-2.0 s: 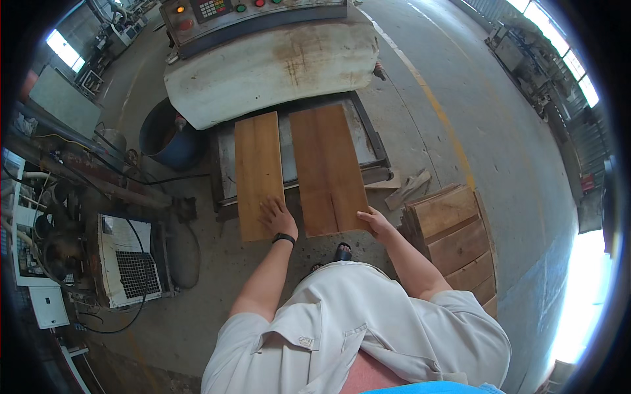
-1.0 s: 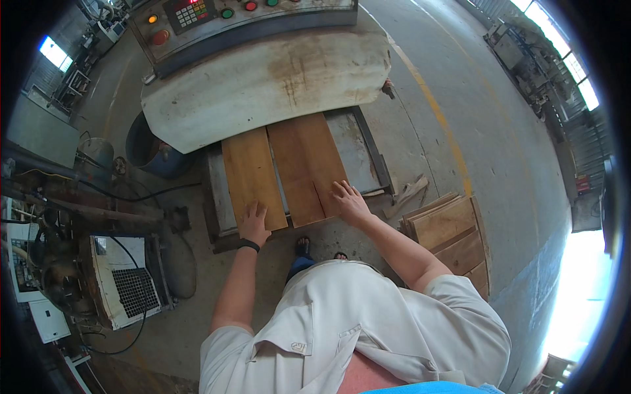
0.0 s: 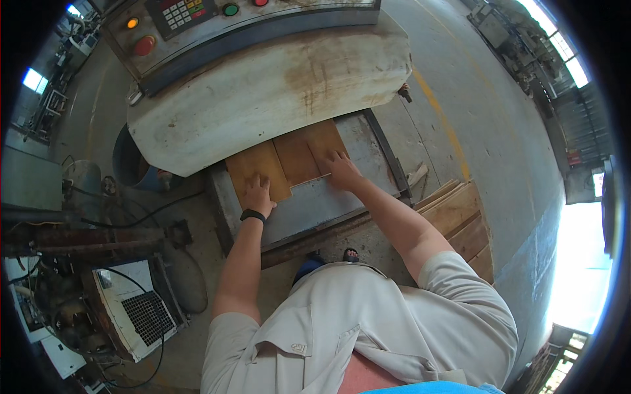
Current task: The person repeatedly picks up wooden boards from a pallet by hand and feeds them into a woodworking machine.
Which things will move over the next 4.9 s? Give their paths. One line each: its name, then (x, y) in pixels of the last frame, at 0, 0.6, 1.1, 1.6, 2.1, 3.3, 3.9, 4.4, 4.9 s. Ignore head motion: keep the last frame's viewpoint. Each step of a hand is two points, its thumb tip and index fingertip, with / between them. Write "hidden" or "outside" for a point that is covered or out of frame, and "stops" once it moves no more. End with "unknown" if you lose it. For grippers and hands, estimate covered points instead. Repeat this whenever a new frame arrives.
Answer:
wide brown cracked wooden board: (308, 151) (311, 148) (317, 145) (335, 157) (335, 157) hidden hidden hidden hidden
light tan wooden board: hidden (475, 311) (475, 311) (475, 311) (475, 311) (475, 311) (476, 308) (483, 311) (487, 304)
wide reddish-brown wooden board: hidden hidden (476, 327) (476, 327) (476, 327) (476, 327) (478, 325) (481, 329) (486, 338)
left hand: (274, 205)/(268, 178) (269, 184)/(262, 161) (298, 168)/(301, 151) (387, 231)/(393, 221) (353, 286)/(353, 279) (451, 309)/(449, 301) (447, 318)/(447, 303) (458, 317)/(456, 309) (467, 291)/(468, 286)
right hand: (333, 174)/(324, 156) (340, 207)/(335, 194) (385, 282)/(386, 277) (364, 340)/(367, 338) (360, 362)/(360, 361) (436, 355)/(435, 354) (454, 345)/(455, 348) (461, 346)/(457, 346) (458, 360)/(460, 359)

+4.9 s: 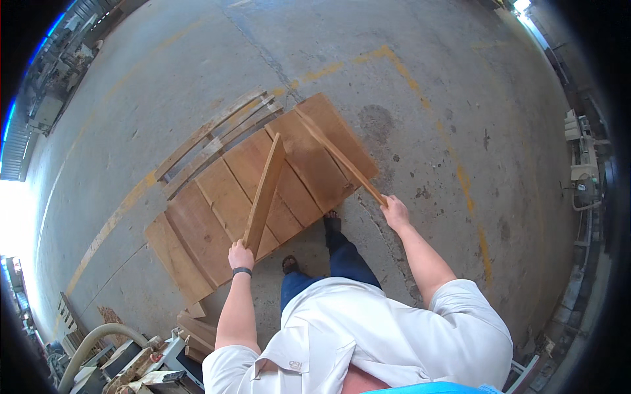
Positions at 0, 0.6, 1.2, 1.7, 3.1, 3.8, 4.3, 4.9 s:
light tan wooden board: (264, 195) (227, 271) (232, 371) outside outside outside outside outside
wide reddish-brown wooden board: (340, 158) (351, 224) (293, 305) (227, 384) outside outside outside outside
left hand: (248, 247)/(242, 243) (219, 297)/(216, 297) (252, 376)/(254, 372) outside outside outside outside outside
right hand: (382, 207)/(382, 196) (371, 248)/(375, 241) (341, 306)/(335, 296) (270, 380)/(264, 366) outside outside outside outside

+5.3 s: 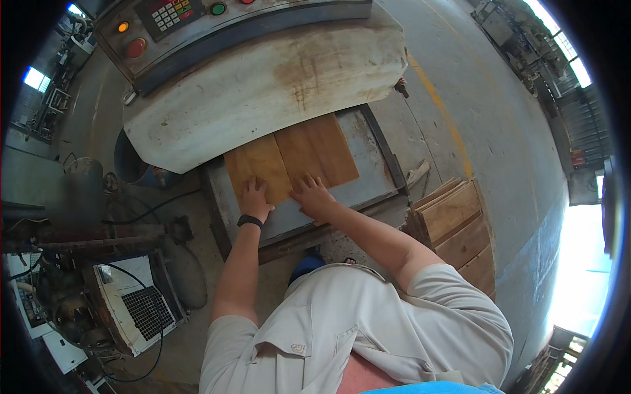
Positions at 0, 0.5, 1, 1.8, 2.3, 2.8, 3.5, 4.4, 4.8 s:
light tan wooden board: (256, 169) (251, 162) (242, 170) (242, 170) hidden hidden hidden hidden hidden
wide reddish-brown wooden board: (315, 153) (309, 143) (310, 136) (300, 148) hidden hidden hidden hidden hidden
left hand: (271, 208)/(265, 182) (266, 194)/(257, 172) (281, 224)/(276, 207) (352, 248)/(361, 234) (402, 318)/(413, 309) (431, 309)/(439, 303) (422, 228)/(423, 219) (414, 216)/(411, 203) (429, 220)/(427, 215)
right hand: (305, 203)/(292, 193) (297, 182)/(284, 175) (294, 167)/(278, 159) (398, 258)/(403, 250) (343, 365)/(343, 366) (402, 331)/(404, 328) (431, 281)/(428, 284) (429, 269)/(429, 278) (445, 270)/(442, 272)

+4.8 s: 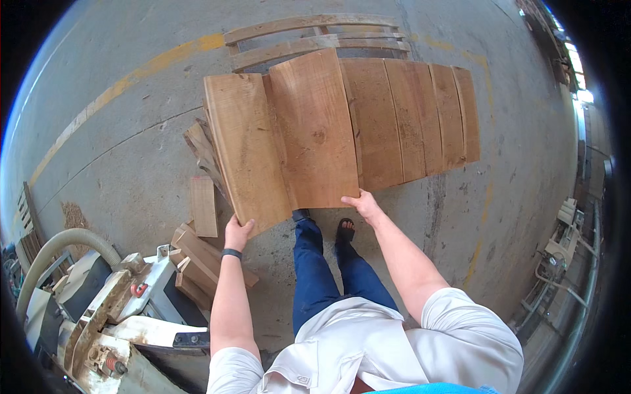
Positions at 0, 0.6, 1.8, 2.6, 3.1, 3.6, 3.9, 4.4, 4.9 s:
golden tan wooden board: (246, 153) (255, 176) outside outside outside outside outside outside outside
wide reddish board with a knot: (315, 130) (353, 152) (296, 359) (233, 384) outside outside (227, 393) (222, 388) (208, 391)
left hand: (250, 222)/(243, 215) (254, 249)/(245, 233) outside outside outside (289, 391)/outside (282, 380)/(266, 385) (281, 384)/(260, 388) (253, 387)/(235, 389)
right hand: (341, 199)/(345, 191) (398, 209)/(398, 193) (378, 343)/(358, 330) (279, 377)/(270, 368) outside (279, 374)/(264, 384) (279, 368)/(262, 381) (263, 359)/(243, 369) (233, 369)/(216, 374)

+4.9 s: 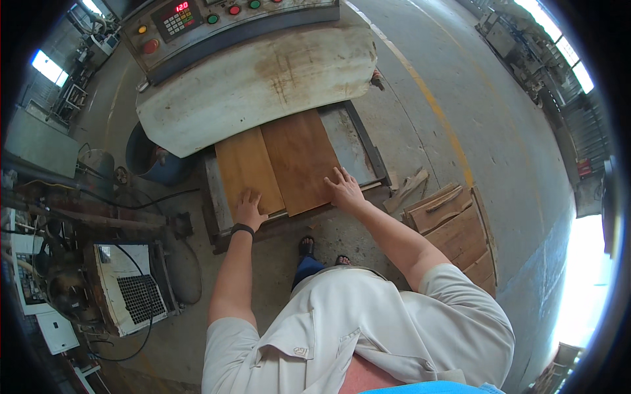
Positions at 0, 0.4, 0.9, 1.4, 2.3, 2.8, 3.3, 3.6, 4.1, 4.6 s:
golden tan wooden board: (247, 172) (243, 160) (241, 149) (239, 143) (253, 148) hidden hidden hidden hidden hidden
wide reddish board with a knot: (302, 161) (295, 148) (295, 137) (296, 132) (310, 129) hidden hidden hidden hidden hidden
left hand: (266, 217)/(259, 193) (263, 203)/(258, 178) (260, 186)/(256, 163) (257, 174)/(249, 157) (331, 233)/(339, 223) (390, 311)/(401, 305) (421, 319)/(429, 315) (442, 307)/(447, 303) (437, 290)/(440, 277) (433, 288)/(435, 272)
right hand: (336, 200)/(326, 178) (328, 175)/(320, 159) (285, 182)/(276, 168) (280, 166)/(272, 156) (369, 260)/(372, 256) (322, 366)/(322, 367) (374, 353)/(375, 352) (404, 351)/(404, 350) (442, 332)/(446, 334) (446, 325)/(449, 331)

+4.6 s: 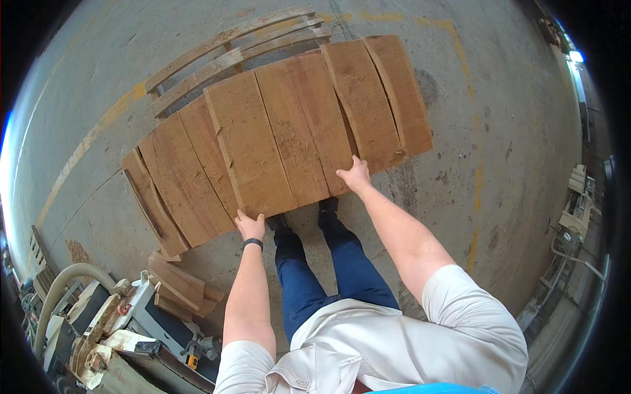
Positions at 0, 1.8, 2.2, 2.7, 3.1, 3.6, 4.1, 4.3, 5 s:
narrow brown wooden board: (248, 143) (206, 250) (218, 335) outside outside outside outside outside outside
red-streaked cracked wooden board: (306, 123) (358, 218) (325, 287) (213, 352) (193, 376) (172, 358) (177, 375) (175, 375) (165, 371)
left hand: (263, 214)/(238, 208) (201, 282)/(200, 273) (229, 352)/(227, 342) outside outside (235, 393)/(232, 392) (236, 390)/(222, 392) (229, 389)/(216, 390) (207, 390)/(196, 390)
right hand: (341, 173)/(360, 156) (386, 257)/(387, 237) (379, 315)/(372, 292) (281, 379)/(263, 358) (226, 389)/(215, 376) (194, 365)/(180, 352) (207, 373)/(193, 377) (200, 373)/(187, 376) (179, 373)/(169, 373)

